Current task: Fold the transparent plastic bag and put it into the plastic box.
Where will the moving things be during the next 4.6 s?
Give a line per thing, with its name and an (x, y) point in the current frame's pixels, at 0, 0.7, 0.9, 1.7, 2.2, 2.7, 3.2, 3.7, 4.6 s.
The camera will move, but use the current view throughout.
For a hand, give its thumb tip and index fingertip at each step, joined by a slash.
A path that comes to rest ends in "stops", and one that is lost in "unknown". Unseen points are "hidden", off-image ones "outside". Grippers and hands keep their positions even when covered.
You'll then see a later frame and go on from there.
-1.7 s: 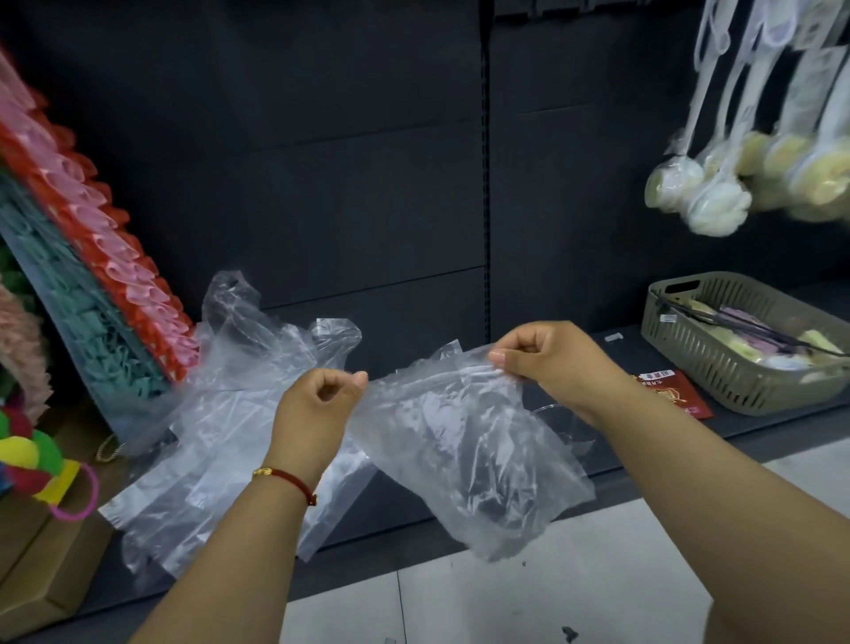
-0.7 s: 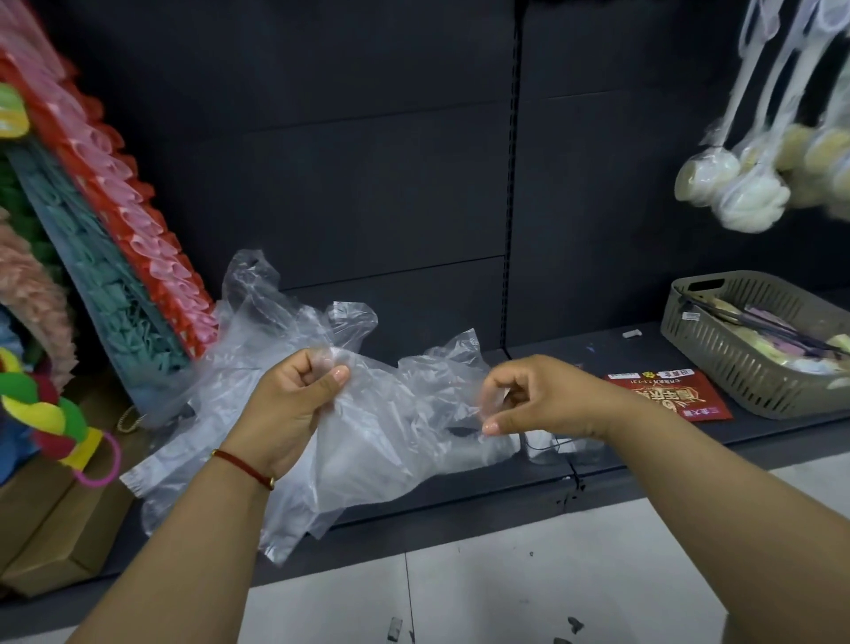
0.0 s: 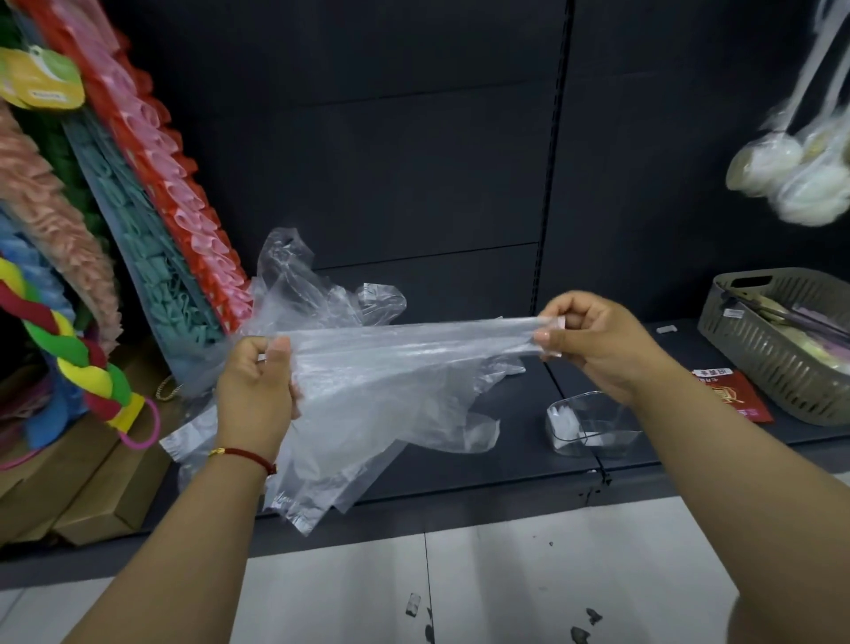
transparent plastic bag: (392, 388) (425, 396) (448, 379) (395, 386) (404, 390) (439, 368) (447, 376) (448, 380) (445, 367)
left hand: (279, 332)/(286, 353) (318, 327)/(341, 347) (372, 365)/(368, 384) (308, 343)/(315, 358) (368, 328)/(389, 338) (353, 357)/(357, 355) (364, 371)/(367, 345) (369, 370)/(369, 345) (346, 322)/(352, 326)
right hand: (532, 341)/(542, 324) (469, 374)/(471, 372) (491, 349)/(491, 349) (502, 373)/(507, 390) (479, 374)/(469, 429) (497, 349)/(495, 348) (514, 338)/(533, 323) (509, 357)/(508, 337) (524, 313)/(539, 323)

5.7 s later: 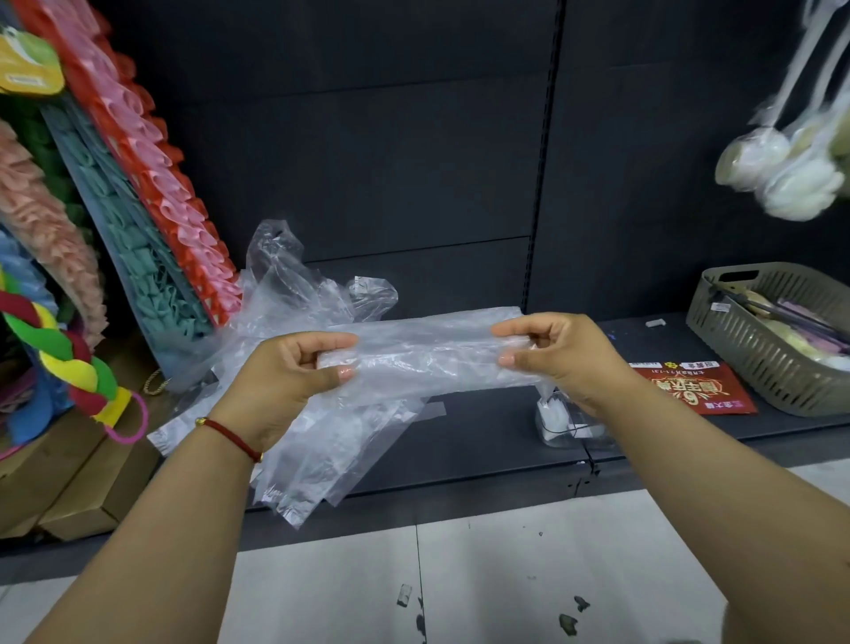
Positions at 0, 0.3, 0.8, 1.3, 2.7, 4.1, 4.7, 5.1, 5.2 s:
transparent plastic bag: (428, 355) (431, 357) (424, 396) (461, 449) (457, 418) (468, 411) (474, 411) (444, 370) (444, 365)
left hand: (356, 375)/(357, 341) (352, 369)/(359, 346) (342, 335)/(341, 352) (406, 331)/(404, 323) (444, 370)/(450, 381) (440, 342)/(466, 341) (461, 380)/(448, 348) (440, 362)/(438, 374) (441, 358)/(439, 365)
right hand: (497, 363)/(494, 333) (495, 361)/(495, 336) (480, 437)/(493, 427) (432, 426)/(435, 421) (462, 362)/(461, 385) (462, 359)/(471, 373) (467, 361)/(494, 345) (488, 316)/(470, 368) (483, 321)/(451, 397)

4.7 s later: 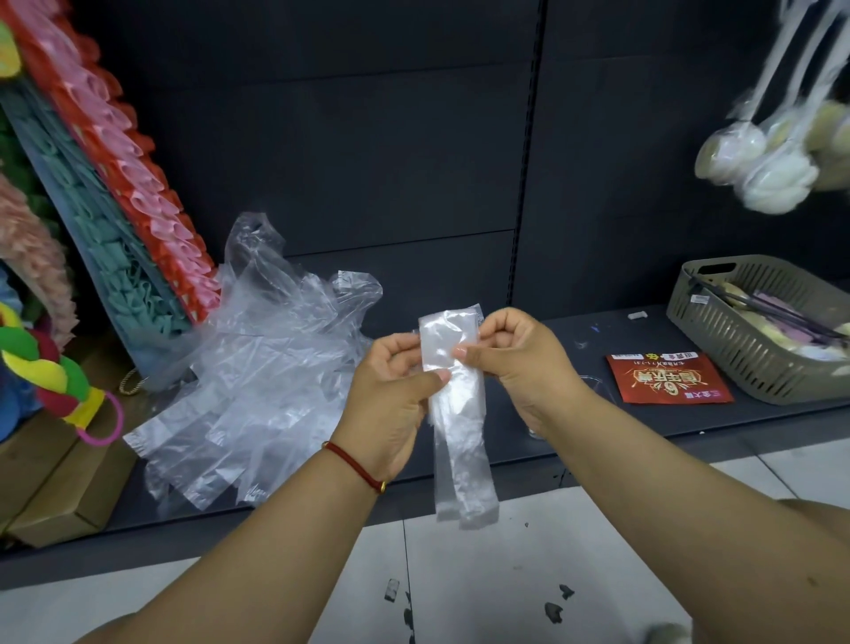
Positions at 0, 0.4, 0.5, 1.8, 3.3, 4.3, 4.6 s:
transparent plastic bag: (458, 405) (427, 364) (427, 360) (439, 373) (464, 362) (499, 365) (528, 358)
left hand: (445, 374)/(432, 343) (424, 356)/(422, 368) (425, 353)/(423, 360) (441, 369)/(432, 386) (466, 344)/(448, 363) (482, 308)/(477, 344) (533, 308)/(508, 333)
right hand: (451, 355)/(478, 339) (471, 309)/(454, 362) (467, 315)/(434, 391) (444, 400)/(440, 331) (470, 302)/(478, 346) (500, 318)/(510, 341) (535, 328)/(543, 342)

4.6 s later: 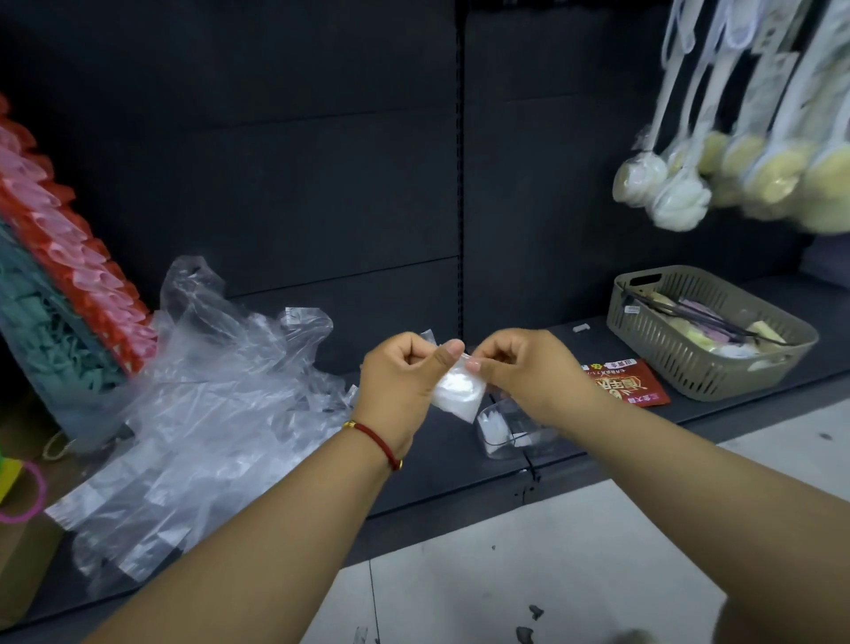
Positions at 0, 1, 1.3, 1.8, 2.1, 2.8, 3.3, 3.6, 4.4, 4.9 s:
transparent plastic bag: (460, 389) (515, 400) (511, 408) (498, 418) (492, 424) stops
transparent plastic bag: (404, 370) (404, 370) (404, 370) (404, 370) (404, 370) (404, 370) (410, 368) (420, 360) (342, 440) (372, 439)
left hand: (460, 340)/(438, 366) (486, 408)/(486, 410) (506, 431)/(500, 418) (496, 434)/(496, 424) (490, 439)/(489, 418) (439, 424)/(428, 406) (392, 398)/(383, 403) (394, 362)/(392, 364) (309, 312)/(346, 347) (300, 391)/(291, 368)
right hand: (465, 359)/(473, 371) (531, 393)/(532, 406) (530, 401)/(532, 415) (514, 404)/(514, 421) (504, 410)/(505, 423) (453, 436)/(457, 433) (423, 470)/(424, 448) (422, 470)/(432, 454) (408, 378)/(408, 379) (423, 357)/(432, 371)

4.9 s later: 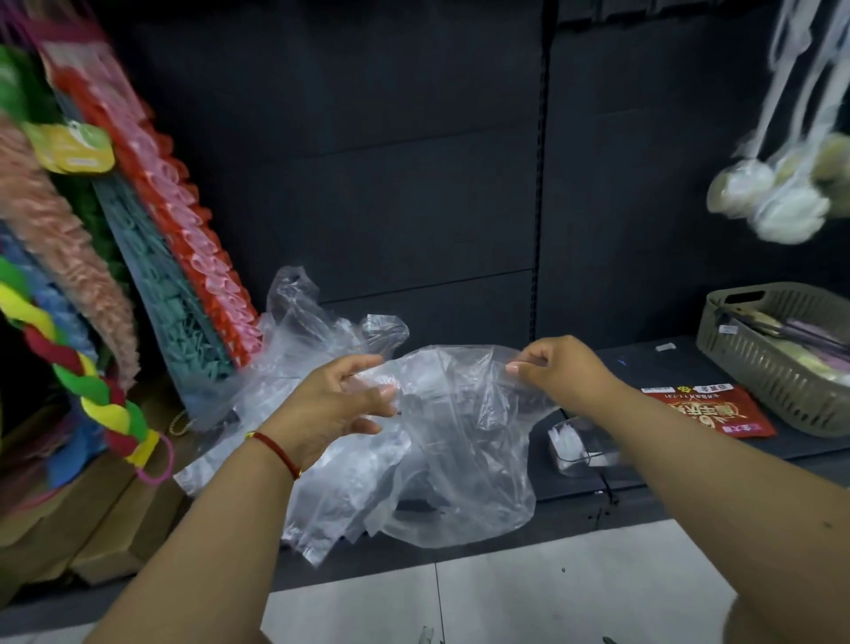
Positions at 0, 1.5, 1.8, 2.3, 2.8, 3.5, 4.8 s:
transparent plastic bag: (454, 438) (543, 453) (510, 431) (552, 441) (478, 420) (433, 421) (500, 397)
left hand: (398, 386)/(387, 366) (509, 375)/(516, 382) (436, 344)/(444, 352) (516, 381)/(508, 341) (435, 350)/(437, 362) (344, 352)/(354, 367) (425, 367)/(423, 345)
right hand: (507, 363)/(515, 377) (511, 399)/(527, 378) (549, 382)/(558, 385) (521, 381)/(532, 375) (558, 345)/(539, 370) (557, 358)/(561, 368) (552, 340)/(554, 341)

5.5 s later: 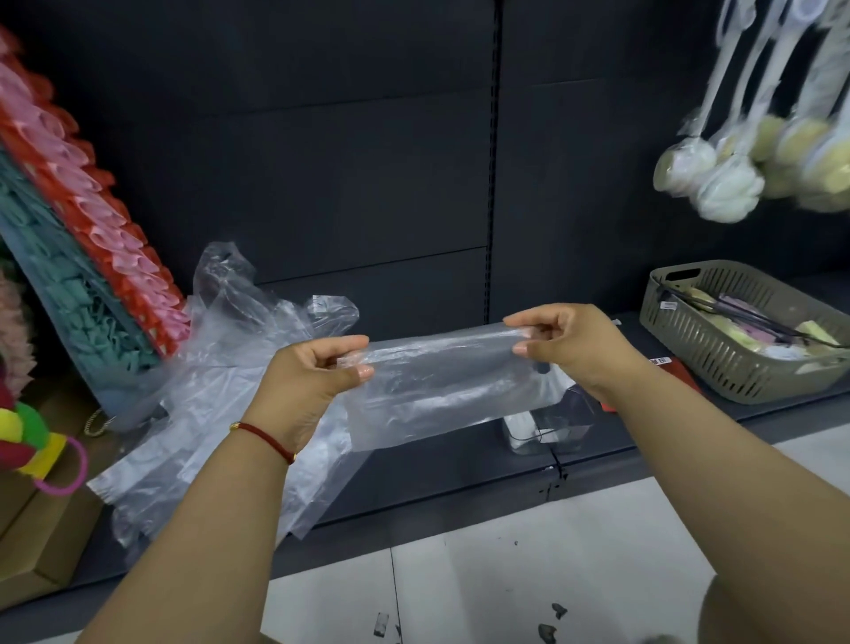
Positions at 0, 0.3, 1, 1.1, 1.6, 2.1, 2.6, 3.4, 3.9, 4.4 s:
transparent plastic bag: (445, 385) (449, 383) (440, 361) (440, 363) (431, 350) (427, 355) (425, 358) (450, 450) (440, 438) (423, 425)
left hand: (371, 371)/(369, 339) (363, 350)/(369, 355) (343, 319)/(340, 326) (343, 317)/(332, 317) (338, 335)/(320, 305) (362, 362)/(362, 343) (350, 365)/(353, 346) (394, 349)/(393, 357) (389, 335)/(417, 340) (372, 316)/(402, 323)
right hand: (511, 348)/(505, 322) (515, 324)/(513, 337) (483, 358)/(496, 309) (488, 367)/(498, 303) (511, 322)/(522, 307) (496, 362)/(493, 336) (497, 352)/(493, 336) (426, 441)/(428, 437) (427, 451)/(428, 438) (427, 425)/(429, 422)

